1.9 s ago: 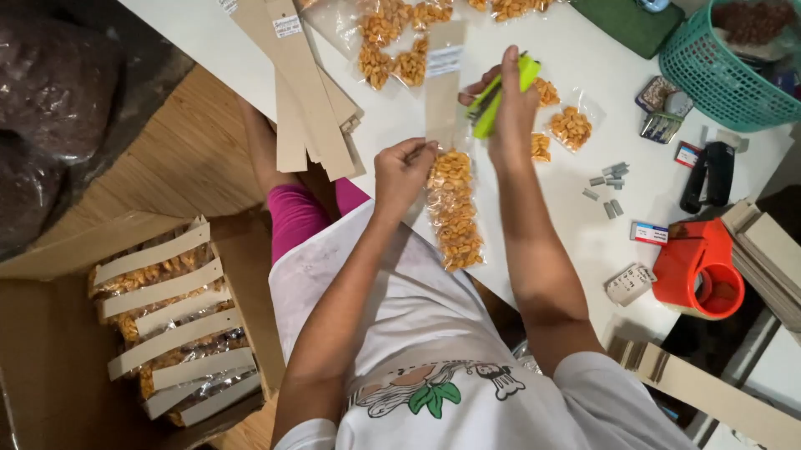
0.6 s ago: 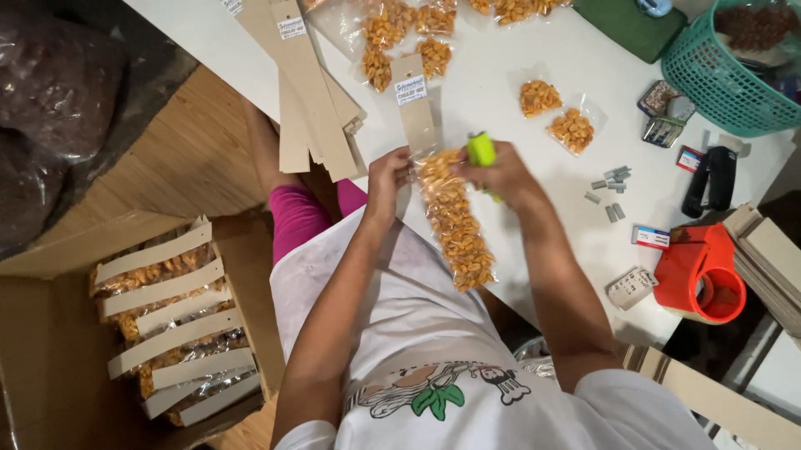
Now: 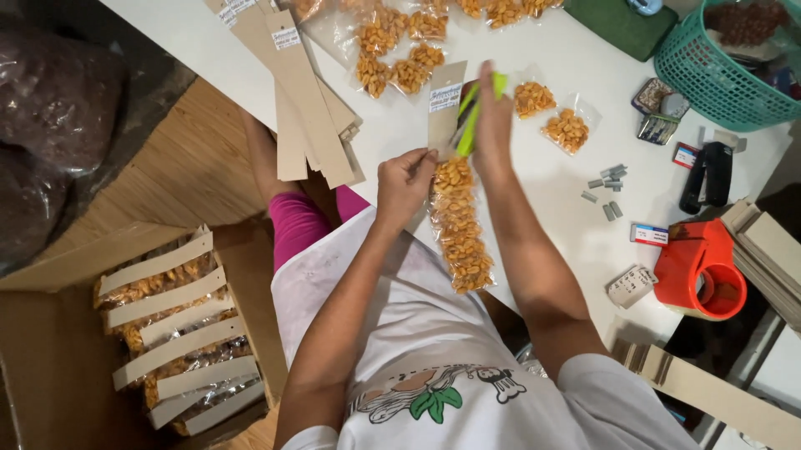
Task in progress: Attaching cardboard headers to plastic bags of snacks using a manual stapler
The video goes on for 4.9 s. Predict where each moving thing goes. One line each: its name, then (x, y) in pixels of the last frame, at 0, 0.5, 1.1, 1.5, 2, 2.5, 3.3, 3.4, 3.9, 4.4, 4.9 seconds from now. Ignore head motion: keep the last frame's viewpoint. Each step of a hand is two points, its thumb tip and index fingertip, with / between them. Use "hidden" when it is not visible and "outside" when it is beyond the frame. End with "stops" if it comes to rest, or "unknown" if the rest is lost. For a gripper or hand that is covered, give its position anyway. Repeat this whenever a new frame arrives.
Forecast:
lime green stapler: (479, 112) (464, 117) (515, 136) (459, 142) (457, 105) (536, 63) (462, 135) (481, 111) (461, 89) (603, 162) (567, 172)
cardboard header strip with snack bags: (456, 179) (451, 187) (436, 187) (437, 190) (453, 190) (443, 202) (446, 202) (448, 203) (455, 204) (351, 238) (179, 353)
small clear snack bag: (566, 129) (566, 129) (473, 148) (426, 160) (444, 164) hidden hidden hidden hidden hidden hidden
small clear snack bag: (533, 98) (533, 98) (533, 98) (533, 98) (533, 98) (522, 83) (429, 155) (435, 157) (446, 159) hidden hidden
left hand: (433, 154)/(442, 164) (430, 160)/(440, 159) (399, 151)/(403, 143) (405, 145)/(413, 146) (429, 145)/(435, 160) (405, 145)/(407, 146) (414, 138)/(420, 139) (420, 136)/(425, 136) (436, 139)/(432, 162) (278, 271)/(288, 273) (191, 372)/(159, 343)
right hand: (485, 65)/(467, 86) (465, 72)/(452, 101) (479, 156)/(495, 144) (434, 169)/(444, 149) (464, 53)/(458, 90) (517, 66)/(531, 65) (434, 145)/(448, 145) (459, 106)/(461, 116) (464, 44)/(457, 84) (619, 120)/(603, 124) (567, 131)/(557, 152)

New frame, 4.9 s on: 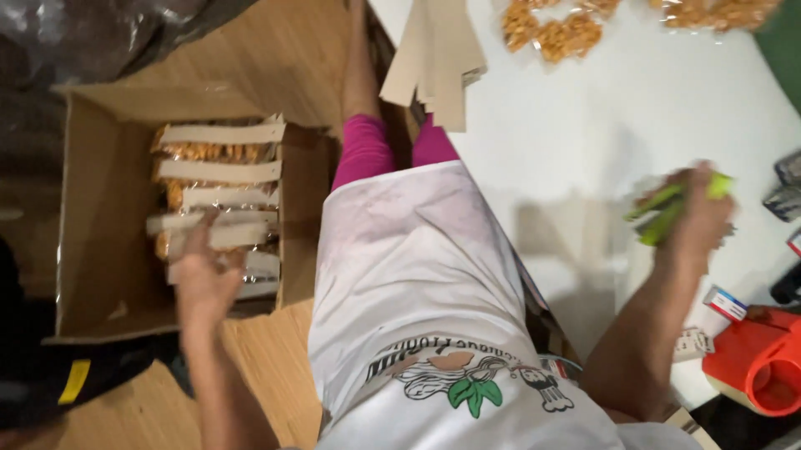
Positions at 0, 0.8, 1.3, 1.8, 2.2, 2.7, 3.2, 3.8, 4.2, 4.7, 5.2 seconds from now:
lime green stapler: (676, 206) outside outside (627, 96) (591, 161) (583, 194) (566, 186) (584, 147) (620, 129) (608, 110) (647, 192)
cardboard header strip with snack bags: (213, 228) (218, 256) stops
cardboard header strip with snack bags: (448, 56) (451, 18) (446, 33) (427, 11) (459, 23) (455, 44) (465, 38) (540, 52) (562, 57) (597, 71) (526, 56)
small clear snack bag: hidden hidden hidden hidden hidden (534, 158) (545, 165) (526, 174) (527, 166) (549, 168) (512, 182)
left hand: (236, 246)/(218, 207) (444, 97)/(431, 108) (436, 106)/(433, 102) (429, 102)/(425, 88) (458, 116)/(460, 110) (458, 130)/(461, 121) (467, 116)/(468, 109) (523, 136)/(517, 125) (527, 143)/(531, 141) (549, 150)/(547, 155) (503, 155)/(507, 144)
right hand: (701, 164)/(675, 182) outside outside (614, 115)/(621, 58) (571, 170)/(587, 151) (572, 204)/(573, 184) (542, 179)/(549, 170) (539, 140)/(558, 132) (637, 96)/(608, 104) (638, 59)/(598, 72) (611, 190)/(643, 195)

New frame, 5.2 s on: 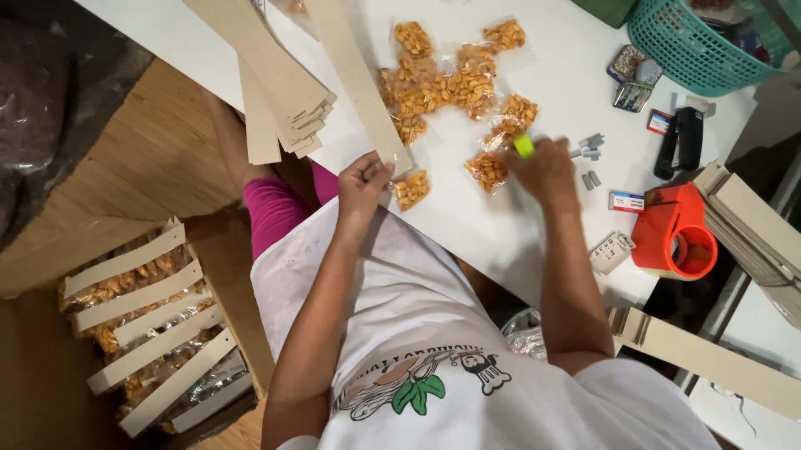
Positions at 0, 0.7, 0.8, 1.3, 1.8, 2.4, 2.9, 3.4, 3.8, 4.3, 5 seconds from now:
lime green stapler: (523, 146) (435, 128) (436, 126) (429, 113) (447, 110) (461, 131) (443, 141) (428, 111) (507, 91) (450, 137) (435, 102)
cardboard header strip with snack bags: (360, 81) (368, 79) (365, 78) (385, 82) (401, 88) (362, 87) (363, 90) (406, 94) (377, 93) (373, 96) (403, 100)
small clear snack bag: (487, 170) (411, 180) (407, 178) (411, 181) (426, 185) hidden hidden hidden hidden hidden hidden
small clear snack bag: (504, 135) (504, 135) (504, 135) (504, 135) (504, 135) (427, 174) (406, 176) (416, 182) (413, 175) hidden hidden
small clear snack bag: (519, 110) (519, 110) (519, 110) (519, 110) (519, 110) (519, 110) (519, 110) (519, 110) (489, 106) (415, 159) (422, 169)
left hand: (389, 170)/(388, 159) (385, 168)/(394, 158) (390, 167)/(395, 160) (396, 163)/(402, 178) (407, 168)/(411, 161) (380, 158)/(383, 147) (385, 157)/(391, 156) (401, 164)/(410, 166) (391, 158)/(394, 154) (382, 155)/(390, 146) (403, 151)/(410, 153)
right hand: (493, 159)/(523, 149) (412, 152)/(415, 137) (409, 150)/(415, 136) (435, 63)/(429, 86) (435, 88)/(427, 96) (433, 156)/(437, 143) (418, 137)/(422, 138) (422, 67)/(416, 101) (483, 98)/(495, 85) (425, 160)/(433, 151) (439, 52)/(418, 71)

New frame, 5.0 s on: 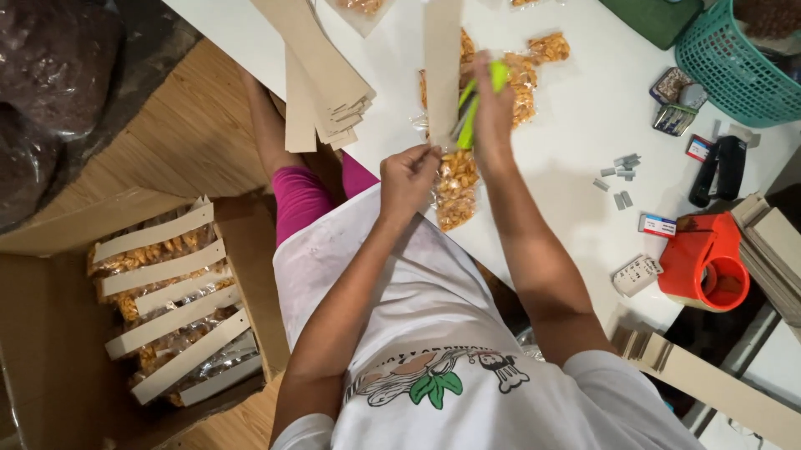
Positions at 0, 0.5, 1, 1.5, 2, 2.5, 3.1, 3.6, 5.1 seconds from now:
lime green stapler: (477, 105) (480, 102) (548, 112) (471, 114) (473, 102) (496, 80) (516, 109) (494, 106) (512, 108)
cardboard header strip with snack bags: (443, 100) (444, 101) (408, 106) (411, 102) (450, 104) (431, 109) (412, 123) (427, 115) (427, 127)
small clear snack bag: (522, 104) (522, 104) (509, 130) (435, 159) (455, 168) (448, 166) hidden hidden hidden
small clear snack bag: hidden hidden hidden hidden hidden hidden (468, 119) (445, 152) hidden
small clear snack bag: hidden hidden (518, 69) (518, 69) (518, 69) (518, 69) (518, 69) (518, 69) (468, 139)
left hand: (438, 150)/(443, 154) (436, 156)/(442, 152) (411, 150)/(411, 143) (417, 139)/(423, 143) (439, 142)/(438, 160) (432, 138)/(436, 145) (400, 128)/(409, 136) (423, 136)/(429, 137) (407, 133)/(412, 129)
right hand: (488, 56)/(463, 73) (474, 75)/(464, 85) (523, 132)/(525, 118) (441, 134)/(447, 107) (479, 50)/(454, 68) (483, 59)/(483, 76) (485, 127)/(490, 115) (474, 103)/(473, 112) (487, 139)/(492, 122)

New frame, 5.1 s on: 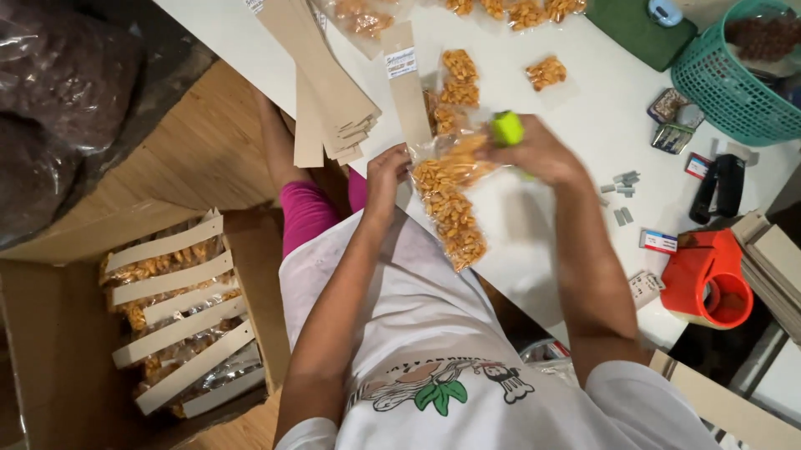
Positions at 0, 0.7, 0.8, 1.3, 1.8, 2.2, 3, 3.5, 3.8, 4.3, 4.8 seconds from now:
lime green stapler: (507, 130) (482, 104) (474, 101) (465, 106) (509, 129) (468, 137) (472, 102) (541, 120) (538, 123) (470, 112) (470, 100)
cardboard header strip with snack bags: (427, 148) (454, 147) (455, 148) (438, 161) (426, 172) (438, 167) (458, 170) (435, 181) (440, 182) (447, 183) (459, 187)
small clear snack bag: (466, 159) (458, 166) (455, 168) (444, 176) hidden hidden hidden hidden hidden hidden hidden
small clear snack bag: hidden hidden hidden hidden (463, 153) (438, 165) (454, 170) hidden hidden hidden hidden
small clear snack bag: (546, 72) (546, 72) (546, 72) (546, 72) (546, 72) (546, 72) (546, 72) (538, 97) (483, 158) (441, 163) (456, 169)
left hand: (407, 153)/(412, 149) (441, 144)/(448, 153) (441, 145)/(443, 167) (423, 153)/(429, 165) (406, 159)/(411, 151) (418, 148)/(424, 146) (442, 148)/(447, 147) (408, 150)/(409, 147) (414, 151)/(413, 137) (419, 142)/(428, 143) (438, 143)/(445, 148)
right hand: (483, 159)/(488, 143) (499, 57)/(472, 80) (478, 56)/(454, 71) (459, 78)/(450, 89) (473, 150)/(484, 133) (434, 153)/(447, 137) (472, 58)/(456, 84) (551, 127)/(554, 111) (507, 145)/(504, 125) (440, 135)/(444, 108) (475, 51)/(460, 83)

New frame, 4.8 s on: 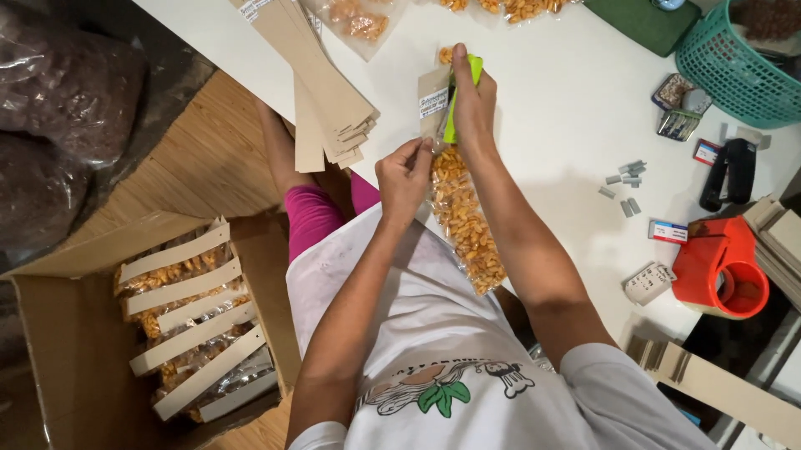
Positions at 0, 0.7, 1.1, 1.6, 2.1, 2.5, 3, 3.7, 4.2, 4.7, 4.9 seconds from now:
lime green stapler: (459, 98) (450, 62) (481, 76) (448, 107) (450, 86) (432, 88) (554, 161) (538, 186) (535, 187) (458, 170) (466, 154)
cardboard header strip with snack bags: (453, 185) (429, 196) (435, 193) (440, 193) (445, 194) (445, 198) (321, 244) (215, 390) stops
labelled cardboard header strip: (310, 63) (310, 63) (310, 63) (310, 63) (310, 63) (310, 63) (310, 63) (310, 63) (319, 73) (319, 70) (309, 79)
small clear snack bag: (447, 56) (440, 92) (436, 110) (422, 153) (432, 156) (430, 160) hidden hidden hidden hidden hidden
left hand: (430, 141)/(438, 146) (388, 149)/(397, 160) (394, 144)/(396, 144) (401, 135)/(407, 136) (407, 141)/(415, 138) (413, 146)/(422, 143) (285, 258)/(289, 254) (257, 328)/(250, 318) (328, 106)/(316, 117) (323, 107)/(314, 111) (334, 118)/(276, 101)
right hand: (461, 48)/(449, 80) (433, 79)/(459, 48) (445, 97)/(447, 89) (416, 130)/(424, 104) (459, 35)/(434, 68) (418, 48)/(426, 82) (558, 116)/(548, 140) (530, 154)/(525, 172) (519, 161)/(520, 175) (459, 169)/(460, 158) (444, 163)/(449, 155)

